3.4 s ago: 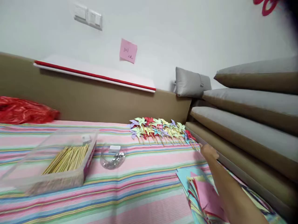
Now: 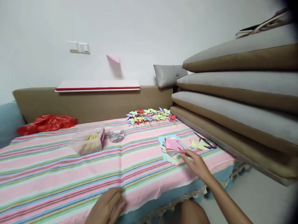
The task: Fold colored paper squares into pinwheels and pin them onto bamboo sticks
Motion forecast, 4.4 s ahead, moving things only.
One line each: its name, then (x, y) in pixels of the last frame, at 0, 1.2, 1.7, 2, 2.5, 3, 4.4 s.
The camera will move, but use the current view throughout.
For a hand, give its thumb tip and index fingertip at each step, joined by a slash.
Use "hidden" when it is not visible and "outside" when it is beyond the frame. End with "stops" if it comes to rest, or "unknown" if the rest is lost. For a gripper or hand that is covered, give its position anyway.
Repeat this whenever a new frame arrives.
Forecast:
pink paper square: (174, 144) (176, 123) (131, 150) (125, 160) (119, 161) (110, 158) (123, 174)
left hand: (126, 203)/(129, 191) (132, 173)/(129, 179) (120, 155)/(129, 156) (123, 156)/(128, 157) (117, 160)/(119, 158) (108, 156)/(110, 152) unknown
right hand: (181, 158)/(176, 155) (175, 123)/(175, 122) (131, 149)/(130, 150) (127, 156)/(126, 152) (123, 151)/(122, 153) (113, 156)/(110, 149) (132, 172)/(126, 174)

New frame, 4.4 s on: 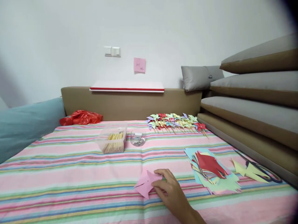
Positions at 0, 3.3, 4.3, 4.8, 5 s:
pink paper square: (148, 183) (146, 153) (144, 155) (146, 154) (147, 154)
right hand: (158, 184)/(151, 185) (156, 154)/(153, 154) (150, 160)/(149, 162) stops

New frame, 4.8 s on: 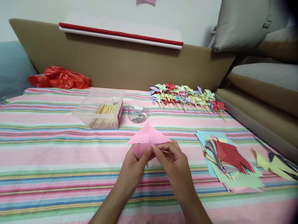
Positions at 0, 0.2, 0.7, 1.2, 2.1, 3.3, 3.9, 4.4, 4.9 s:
pink paper square: (149, 141) (150, 142) (154, 162) (159, 145) (139, 147) (148, 151) (149, 152) (150, 152) (154, 154)
left hand: (154, 146)/(160, 149) (156, 148)/(162, 147) (153, 168)/(148, 138) (156, 158)/(155, 150) (139, 147)/(139, 154) (148, 154)/(146, 170) (150, 155)/(149, 167) (150, 156)/(145, 169) (153, 160)/(147, 170)
right hand: (155, 148)/(155, 151) (155, 150)/(155, 153) (156, 164)/(152, 154) (161, 148)/(156, 146) (151, 166)/(143, 165) (154, 158)/(153, 158) (154, 157)/(155, 158) (154, 158)/(159, 153) (159, 162)/(156, 158)

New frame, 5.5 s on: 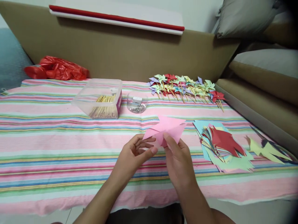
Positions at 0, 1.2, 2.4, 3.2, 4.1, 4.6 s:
pink paper square: (165, 131) (142, 135) (148, 137) (149, 137) (151, 138) (152, 141)
left hand: (158, 147)/(153, 138) (139, 133)/(141, 142) (149, 138)/(148, 151) (150, 141)/(148, 152) (150, 141)/(144, 153) (149, 143)/(144, 154)
right hand: (167, 132)/(163, 132) (153, 146)/(147, 148) (155, 142)/(154, 143) (154, 141)/(153, 143) (152, 142)/(158, 131) (152, 144)/(149, 141)

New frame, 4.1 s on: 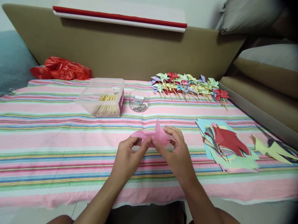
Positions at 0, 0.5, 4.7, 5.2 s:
pink paper square: (153, 136) (154, 139) (135, 133) (140, 132)
left hand: (152, 139)/(146, 151) (151, 141)/(146, 152) (136, 134)/(138, 138) (141, 134)/(143, 137)
right hand: (154, 140)/(160, 129) (154, 143)/(151, 139) unknown

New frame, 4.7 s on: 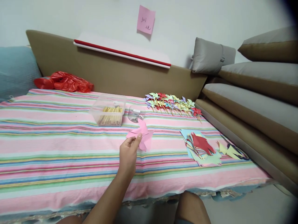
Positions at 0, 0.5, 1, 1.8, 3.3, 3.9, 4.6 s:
pink paper square: (141, 134) (144, 134) (141, 132) (141, 131) (145, 131) stops
left hand: (143, 135)/(142, 139) (146, 135)/(146, 138) (142, 131)/(140, 137) (140, 128)/(138, 137) (147, 130)/(146, 135) stops

